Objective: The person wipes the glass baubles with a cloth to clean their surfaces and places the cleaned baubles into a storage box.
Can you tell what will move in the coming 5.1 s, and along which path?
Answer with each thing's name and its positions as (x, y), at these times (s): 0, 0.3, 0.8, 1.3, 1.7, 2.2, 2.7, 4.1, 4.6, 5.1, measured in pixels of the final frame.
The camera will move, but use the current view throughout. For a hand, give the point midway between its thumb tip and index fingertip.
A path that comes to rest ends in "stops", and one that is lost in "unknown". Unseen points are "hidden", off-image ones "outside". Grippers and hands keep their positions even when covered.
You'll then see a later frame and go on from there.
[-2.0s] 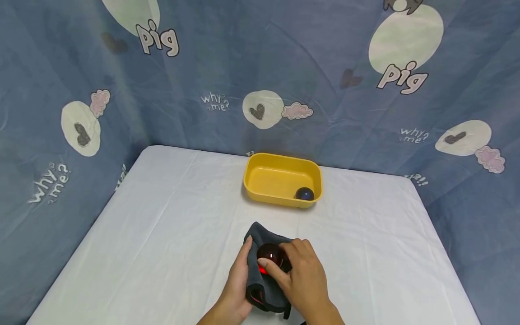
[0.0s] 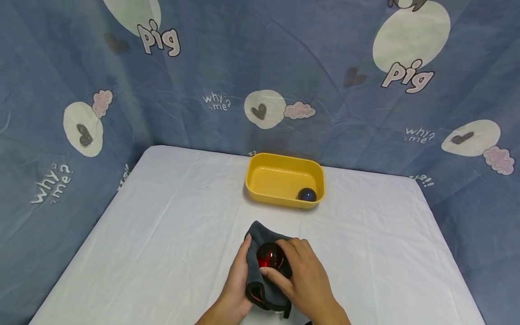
red glass bauble: (271, 257) (271, 257) (269, 256) (273, 258) (269, 256) (269, 256) (266, 253) (267, 254) (266, 255) (302, 195)
dark gray cloth: (266, 269) (266, 268) (265, 267) (268, 269) (265, 266) (265, 267) (263, 264) (262, 265) (258, 266) (229, 255)
left hand: (251, 233) (251, 233) (250, 233) (252, 234) (250, 231) (248, 232) (246, 229) (246, 231) (237, 232) (207, 235)
right hand: (260, 255) (261, 255) (259, 255) (265, 259) (258, 256) (260, 256) (257, 254) (256, 253) (263, 243) (297, 194)

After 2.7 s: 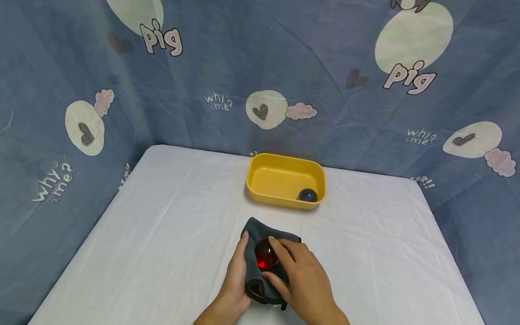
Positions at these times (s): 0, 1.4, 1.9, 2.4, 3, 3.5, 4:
red glass bauble: (267, 254) (268, 254) (267, 255) (303, 196) (290, 187) (284, 192) hidden
dark gray cloth: (264, 265) (263, 265) (259, 267) (230, 256) (201, 248) (198, 248) hidden
left hand: (247, 229) (247, 231) (238, 232) (208, 235) (174, 224) (175, 228) unknown
right hand: (258, 255) (257, 254) (264, 243) (298, 194) (282, 184) (275, 189) unknown

